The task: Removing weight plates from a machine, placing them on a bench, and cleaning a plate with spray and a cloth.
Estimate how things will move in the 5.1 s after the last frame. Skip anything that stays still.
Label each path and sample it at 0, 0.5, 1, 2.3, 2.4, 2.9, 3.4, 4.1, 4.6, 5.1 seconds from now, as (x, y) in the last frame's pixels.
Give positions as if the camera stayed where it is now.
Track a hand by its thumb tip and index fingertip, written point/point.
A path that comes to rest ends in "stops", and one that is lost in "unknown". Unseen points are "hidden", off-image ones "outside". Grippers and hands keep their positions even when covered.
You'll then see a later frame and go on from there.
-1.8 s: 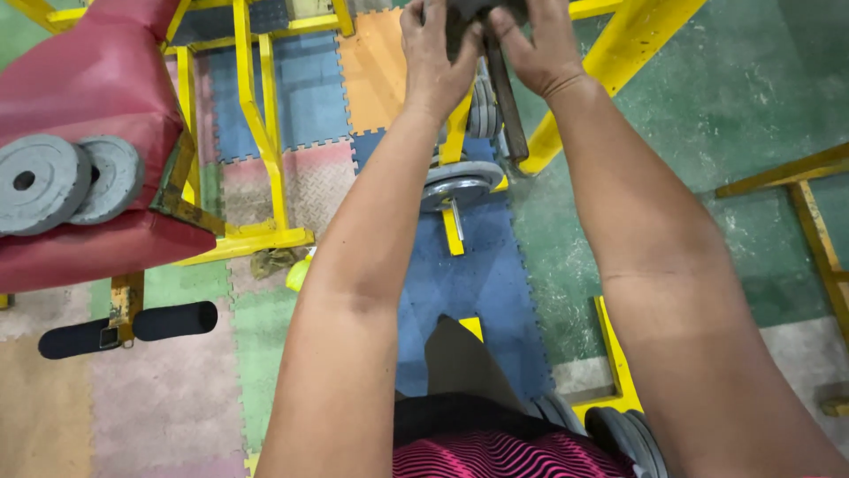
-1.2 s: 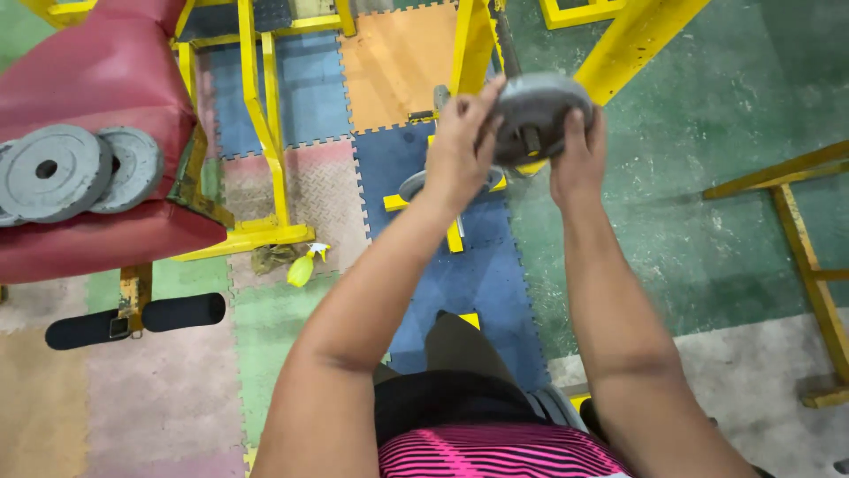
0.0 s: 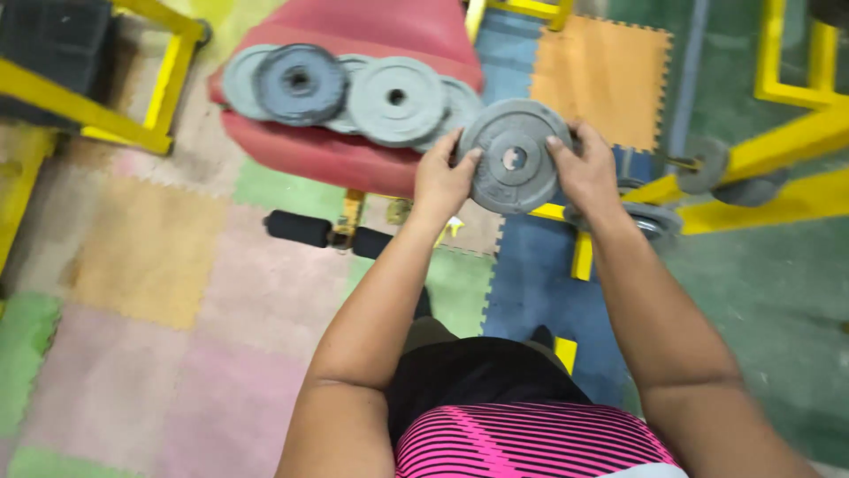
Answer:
light gray weight plate: (513, 157) (353, 101) (344, 94) (337, 102) stops
left hand: (477, 152)/(462, 127) (313, 99)/(293, 79) (300, 86)/(292, 76) (485, 174)/(491, 126) (494, 193)/(502, 148) (500, 285)/(493, 242) (457, 281)/(451, 248) (438, 262)/(434, 231) (432, 250)/(430, 222) (433, 236)/(418, 210)
right hand: (549, 141)/(555, 128) (368, 71)/(381, 63) (360, 69)/(371, 66) (502, 167)/(511, 155) (510, 183)/(518, 170) (503, 273)/(510, 239) (457, 280)/(470, 248) (435, 261)/(445, 237) (430, 247)/(439, 229) (426, 236)/(435, 224)

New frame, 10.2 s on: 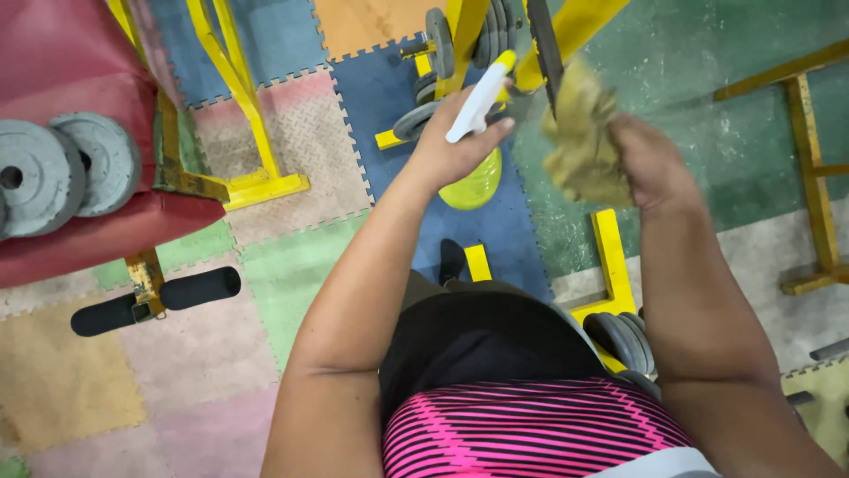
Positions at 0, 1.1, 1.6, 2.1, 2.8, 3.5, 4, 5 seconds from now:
yellow spray bottle with white trigger head: (472, 157) (465, 174) (470, 152) (458, 136) (447, 152) (399, 193) (203, 282) (76, 296)
dirty olive-yellow cloth: (584, 135) (515, 35) (516, 19) (567, 45) (509, 7) (509, 193) (252, 249) (117, 273)
left hand: (509, 129)/(501, 90) (496, 138)/(498, 104) (499, 110)/(492, 78) (484, 95)/(482, 67) (469, 110)/(461, 69) (405, 168)/(388, 131) (218, 284)/(144, 276) (75, 301)/(36, 296)
right hand: (608, 110)/(576, 110) (520, 21)/(544, 12) outside/(511, 8) (568, 84)/(582, 52) outside (513, 202)/(506, 194) (216, 224)/(206, 246) (109, 282)/(79, 272)

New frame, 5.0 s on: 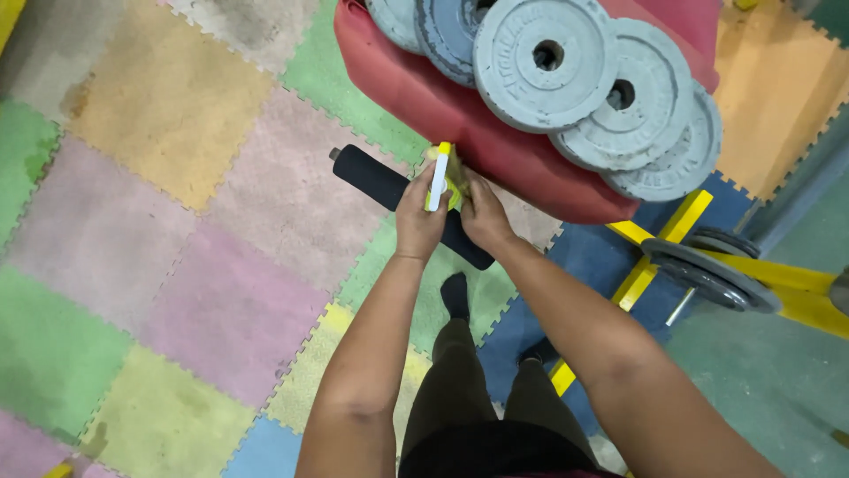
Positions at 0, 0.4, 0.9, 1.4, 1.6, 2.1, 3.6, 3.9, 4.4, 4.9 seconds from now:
left hand: (447, 193)/(433, 161) (444, 192)/(433, 160) (448, 196)/(437, 164) (434, 218)/(407, 173) (468, 219)/(431, 165) (779, 250)/(847, 178) outside outside outside outside
right hand: (469, 195)/(463, 164) (465, 189)/(468, 164) (468, 201)/(465, 162) (484, 216)/(485, 182) (514, 235)/(503, 209) (813, 239)/(841, 197) outside outside outside outside

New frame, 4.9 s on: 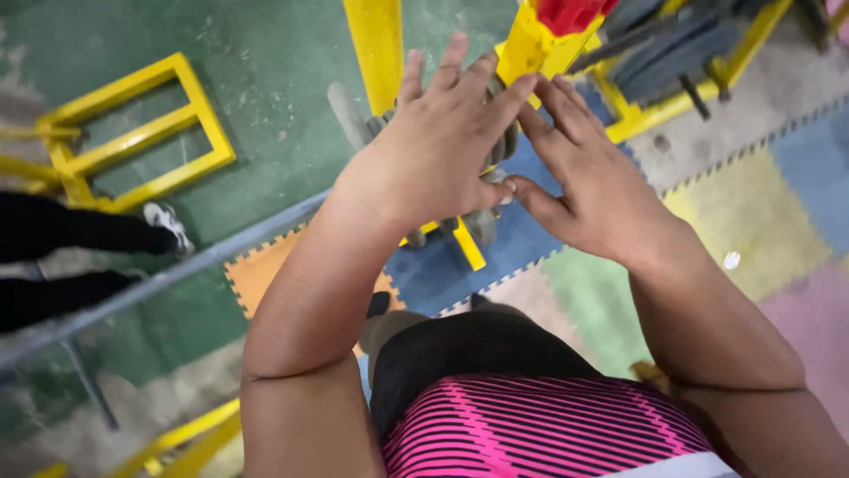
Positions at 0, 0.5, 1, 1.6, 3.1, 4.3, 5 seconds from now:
larger greenish-gray lettered weight plate: (350, 119) (350, 119) (350, 119) (366, 160) (371, 164) (370, 368) outside
left hand: (503, 197)/(530, 74) (356, 217)/(399, 119) (361, 195)/(403, 130) (362, 192)/(381, 112) (341, 133)/(333, 93) (337, 325)/(345, 289) outside/(500, 452)
right hand: (515, 188)/(519, 105) (374, 224)/(398, 151) (358, 226)/(406, 164) (369, 208)/(400, 163) (388, 213)/(408, 214) (395, 431)/(415, 433) outside

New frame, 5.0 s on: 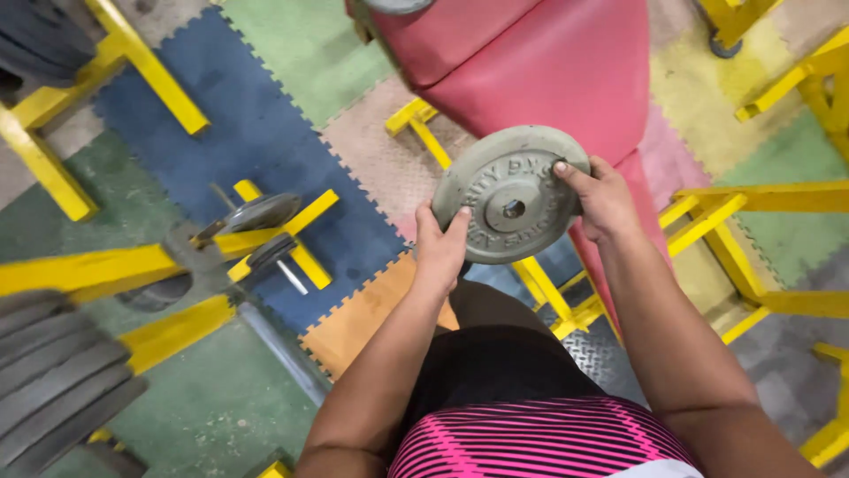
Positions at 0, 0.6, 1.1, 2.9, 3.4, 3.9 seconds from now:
larger greenish-gray lettered weight plate: (512, 197) (567, 94) (571, 55) (563, 49) stops
left hand: (465, 211)/(438, 197) (525, 106)/(502, 98) (523, 67)/(505, 59) (520, 50)/(433, 13) outside outside
right hand: (560, 167)/(561, 159) (610, 68)/(611, 70) (612, 25)/(614, 25) outside unknown

